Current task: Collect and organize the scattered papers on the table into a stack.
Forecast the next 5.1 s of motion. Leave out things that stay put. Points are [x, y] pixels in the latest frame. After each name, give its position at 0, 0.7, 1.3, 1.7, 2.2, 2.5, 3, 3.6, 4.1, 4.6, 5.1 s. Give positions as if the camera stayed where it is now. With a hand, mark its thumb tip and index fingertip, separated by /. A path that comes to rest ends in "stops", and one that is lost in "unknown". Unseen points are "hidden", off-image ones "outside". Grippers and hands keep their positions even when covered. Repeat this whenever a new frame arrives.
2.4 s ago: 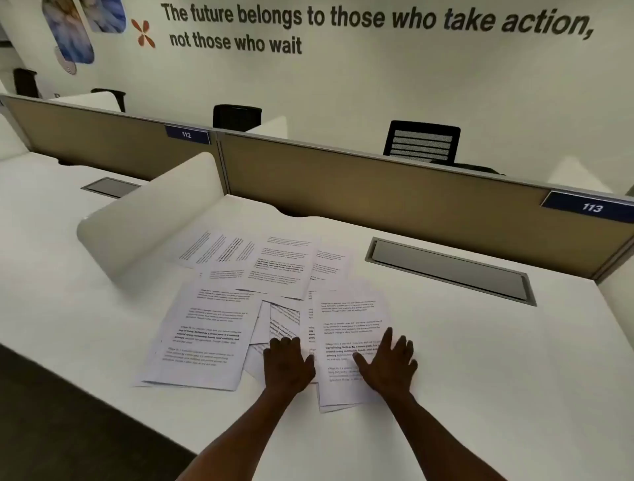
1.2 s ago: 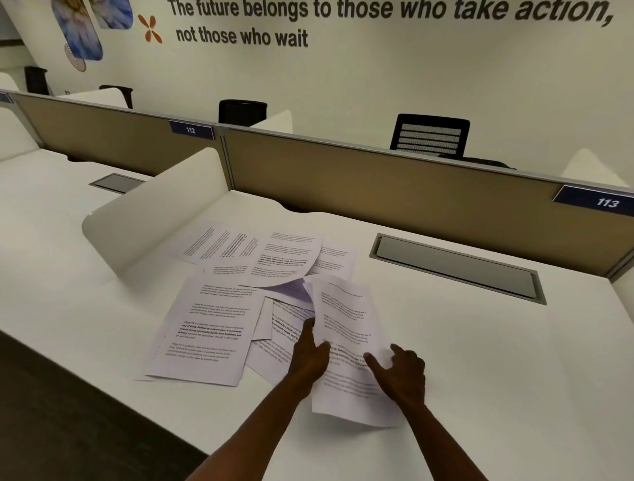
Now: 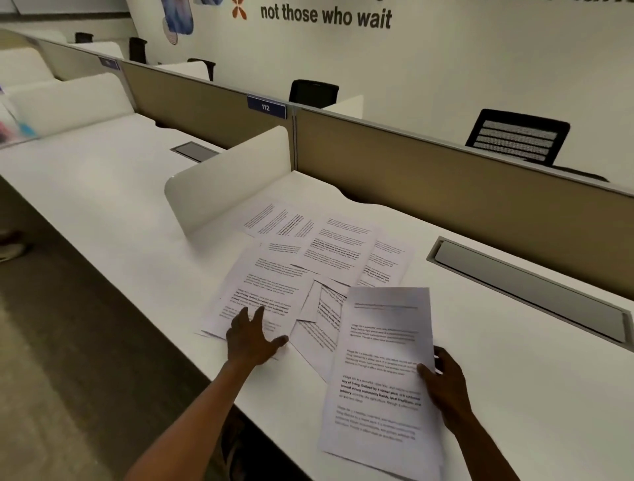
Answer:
stack of printed papers: [384, 377] [387, 349] stops
printed paper sheets: [260, 296] [259, 290] [261, 304] [254, 304] [271, 325] [331, 346] [385, 370] [380, 371] [382, 355] stops
printed paper sheets: [282, 248] [282, 248] [282, 248] [282, 248] [282, 248] [282, 248] [282, 248] [282, 248] [282, 248] [285, 263] [288, 248]
left hand: [285, 335]/[257, 306] [264, 328]/[256, 308] [242, 310]/[223, 297] [236, 301]/[204, 294] [250, 329]/[246, 321] [302, 339]/[304, 338] [355, 377]/[345, 358] [343, 346]/[313, 317] [263, 298]/[235, 289] [273, 275]/[252, 286] [272, 256]/[267, 238]
right hand: [417, 365]/[425, 347] [332, 318]/[343, 317] [283, 317]/[298, 303] [272, 304]/[295, 298] [294, 327]/[292, 310] [357, 339]/[369, 321] [410, 368]/[427, 350] [408, 372]/[429, 352] [293, 318]/[300, 295] [289, 329]/[295, 306] [304, 280]/[313, 280]

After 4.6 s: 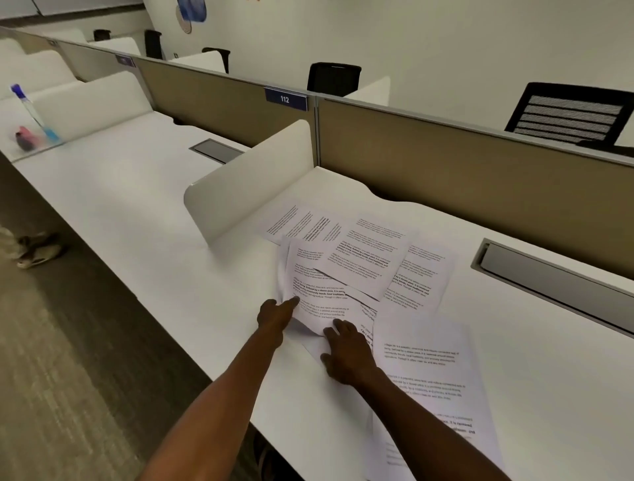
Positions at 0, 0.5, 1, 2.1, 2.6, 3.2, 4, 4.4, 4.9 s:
printed paper sheets: [317, 288] [320, 275] [375, 321] [455, 417] stops
printed paper sheets: [360, 322] [360, 322] [360, 322] [360, 322] [360, 322] [354, 347] [365, 352] [349, 339] [375, 367]
left hand: [302, 294]/[279, 302] [301, 278]/[294, 257] [351, 322]/[347, 294] [351, 352]/[332, 322] [346, 347]/[318, 304] [339, 357]/[324, 322] [345, 350]/[332, 329] [315, 337]/[289, 302] [305, 368]/[281, 336]
right hand: [322, 354]/[326, 326] [338, 304]/[347, 299] [407, 327]/[404, 312] [482, 414]/[510, 395] [435, 397]/[448, 377] [394, 381]/[404, 360] [428, 407]/[464, 376] [374, 367]/[372, 375] [373, 355]/[376, 329]

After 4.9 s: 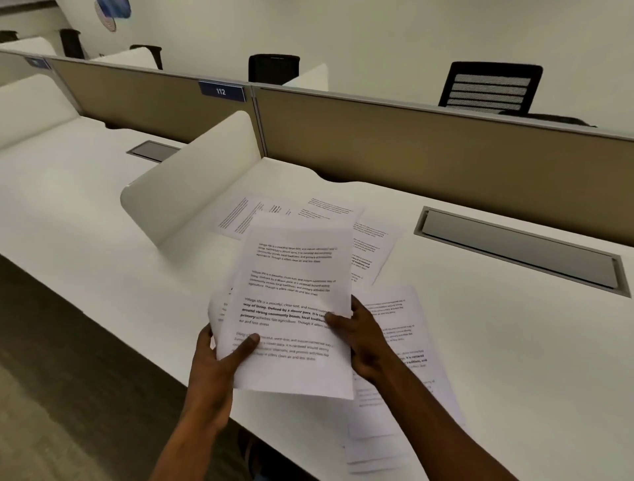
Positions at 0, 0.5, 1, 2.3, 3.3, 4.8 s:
printed paper sheets: [292, 307] [390, 360] [389, 354] [351, 233] [351, 233] hidden
printed paper sheet: [325, 211] [325, 211] [325, 211] [310, 199] [380, 270] [397, 355]
printed paper sheet: [371, 248] [371, 248] [371, 248] [371, 248] [371, 248] [373, 205]
left hand: [256, 340]/[233, 316] [350, 368]/[342, 338] [354, 369]/[337, 348] [328, 262]/[316, 235] [380, 327]/[376, 290] [344, 213]/[342, 207]
right hand: [323, 319]/[325, 297] [420, 359]/[427, 340] [425, 361]/[453, 338] [350, 278]/[369, 264] [412, 293]/[424, 273] [394, 271]/[404, 264]

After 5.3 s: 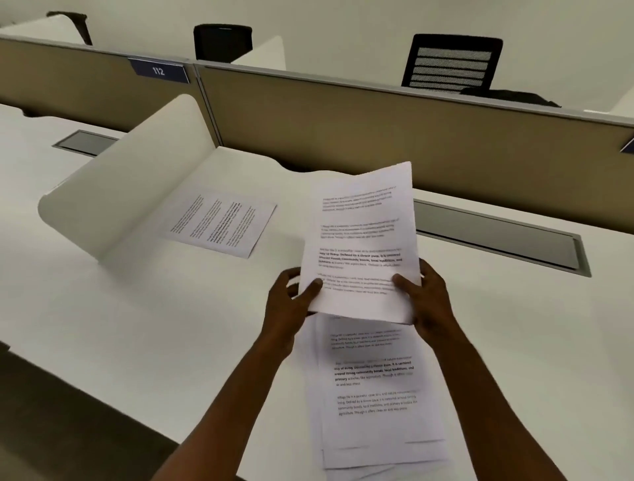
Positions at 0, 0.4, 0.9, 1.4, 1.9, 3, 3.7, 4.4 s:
stack of printed papers: [376, 387] [376, 387] [371, 384] [345, 337] [328, 322] [316, 296] [316, 296] [315, 328]
printed paper sheet: [362, 246] [385, 362] [369, 376] [339, 337] [313, 310] [305, 271] [305, 271] hidden
printed paper sheet: [218, 221] [218, 221] [218, 221] [218, 221] [218, 221] [226, 227] [292, 304] [311, 328]
left hand: [319, 281]/[307, 270] [344, 383]/[342, 355] [338, 389]/[307, 356] [319, 331]/[289, 315] [294, 321]/[274, 294] [230, 262]/[242, 235] [263, 378]/[281, 350] [274, 321]/[267, 299]
right hand: [391, 279]/[398, 260] [422, 377]/[430, 349] [407, 381]/[439, 361] [364, 355]/[394, 330] [347, 328]/[372, 311] [266, 299]/[277, 282] [309, 300]/[310, 283] [342, 327]/[355, 306]

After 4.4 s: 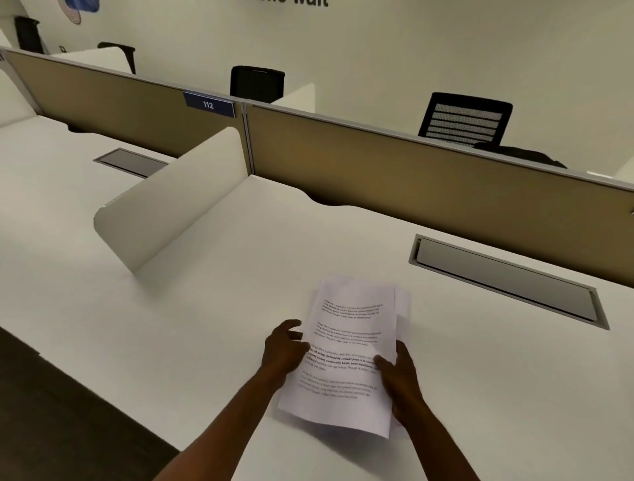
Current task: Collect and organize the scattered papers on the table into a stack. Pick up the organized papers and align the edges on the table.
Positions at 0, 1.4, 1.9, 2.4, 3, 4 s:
stack of printed papers: [349, 357] [369, 351] [366, 355] [376, 351] [371, 375] [365, 371]
printed paper sheet: [343, 357] [372, 341] hidden hidden hidden hidden
left hand: [309, 347]/[301, 325] [336, 318]/[308, 318] [346, 328]/[335, 308] [366, 327]/[368, 299] [346, 348]/[329, 331] [342, 342]/[329, 322]
right hand: [375, 358]/[386, 339] [382, 333]/[420, 317] [375, 344]/[407, 323] [375, 330]/[405, 322] [390, 345]/[399, 333] [383, 345]/[392, 325]

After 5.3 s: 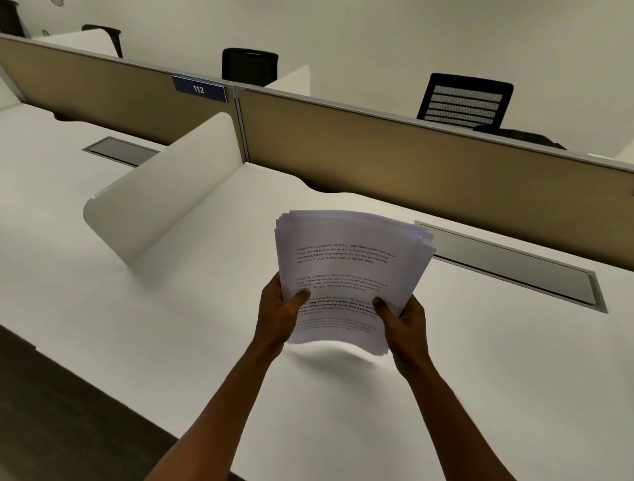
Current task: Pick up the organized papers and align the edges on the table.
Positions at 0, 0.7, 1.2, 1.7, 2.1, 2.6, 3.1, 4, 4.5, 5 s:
stack of printed papers: [347, 280] [344, 294] [343, 289] [327, 284] [320, 298] [338, 291] [333, 307] [336, 309] [333, 304] [338, 280]
left hand: [309, 294]/[306, 276] [310, 302]/[305, 285] [310, 301]/[302, 284] [317, 249]/[320, 219] [303, 267]/[296, 272] [291, 270]/[288, 267] [284, 299]/[283, 290] [279, 295]/[278, 289] [279, 298]/[277, 287] [316, 269]/[316, 256]
right hand: [375, 299]/[378, 287] [368, 312]/[379, 293] [372, 315]/[376, 299] [371, 292]/[364, 282] [369, 298]/[362, 284] [380, 307]/[387, 291] [377, 317]/[382, 303] [380, 318]/[385, 305] [385, 314]/[388, 298] [380, 268]/[372, 260]

